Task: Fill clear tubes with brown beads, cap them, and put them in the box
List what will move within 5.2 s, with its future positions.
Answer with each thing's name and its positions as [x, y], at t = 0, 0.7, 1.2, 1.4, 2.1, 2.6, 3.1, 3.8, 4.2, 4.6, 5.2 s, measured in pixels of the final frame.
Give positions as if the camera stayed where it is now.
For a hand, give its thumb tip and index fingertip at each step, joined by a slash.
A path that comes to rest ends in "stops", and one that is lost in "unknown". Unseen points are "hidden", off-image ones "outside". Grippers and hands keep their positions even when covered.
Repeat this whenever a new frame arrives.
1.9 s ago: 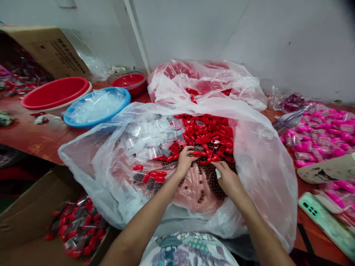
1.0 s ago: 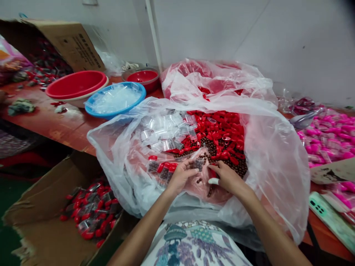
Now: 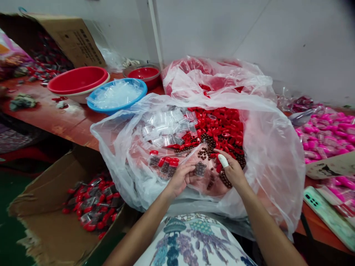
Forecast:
clear tube with brown beads: [199, 169] [204, 172] [204, 175] [205, 176] [205, 181] [197, 172] [201, 177] [202, 179] [203, 179] [203, 185] [193, 184]
red flip-top cap: [214, 156] [207, 163] [207, 169] [208, 169] [208, 173] [198, 163] [203, 168] [202, 165] [206, 171] [204, 176] [194, 176]
left hand: [197, 167]/[200, 162] [206, 173]/[206, 165] [206, 178]/[207, 168] [206, 179]/[207, 169] [202, 164]/[214, 175] [194, 155]/[205, 168] [201, 160]/[213, 175] unknown
right hand: [220, 157]/[214, 150] [204, 179]/[205, 158] [205, 182]/[205, 162] [209, 183]/[207, 164] [204, 188]/[208, 170] [222, 171]/[215, 160] [219, 168]/[216, 161] [215, 173]/[210, 163] [209, 180]/[210, 166] [208, 187]/[202, 170] [200, 187]/[193, 171]

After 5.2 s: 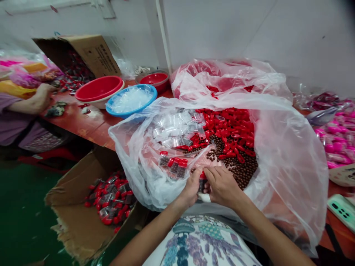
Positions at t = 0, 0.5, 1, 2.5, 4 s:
bunch of filled red-capped tubes: [174, 164] [175, 167] [175, 169] [86, 206] hidden
left hand: [202, 167]/[209, 179] [169, 156]/[169, 150] [168, 173]/[172, 160] [84, 194]/[72, 188] [207, 160]/[204, 156]
right hand: [208, 188]/[202, 171] [193, 181]/[185, 165] unknown

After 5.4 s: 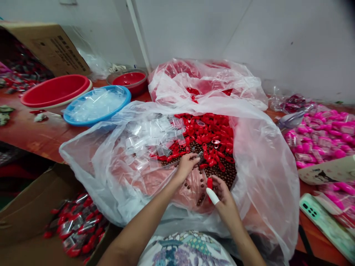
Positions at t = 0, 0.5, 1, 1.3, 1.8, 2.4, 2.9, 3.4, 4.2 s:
clear tube with brown beads: [198, 157] [189, 173] [186, 185] [185, 187] [188, 189] [187, 195] [187, 199] [180, 199] [186, 203]
red flip-top cap: [210, 183] [207, 173] [194, 177] [203, 177] [197, 178] [192, 186] [191, 188] [182, 187] [187, 191]
left hand: [201, 159]/[200, 156] [188, 178]/[190, 170] [186, 192]/[188, 181] [183, 194]/[187, 182] [187, 198]/[190, 187] [187, 202]/[187, 189] [181, 187]/[193, 190] [180, 181]/[189, 178] [185, 180]/[192, 200]
right hand: [209, 190]/[212, 177] [207, 181]/[208, 168] [200, 184]/[199, 170] [203, 185]/[203, 171] [200, 184]/[197, 173] [199, 199]/[191, 185] [187, 212]/[188, 185] [192, 207]/[199, 184] [184, 213]/[186, 185]

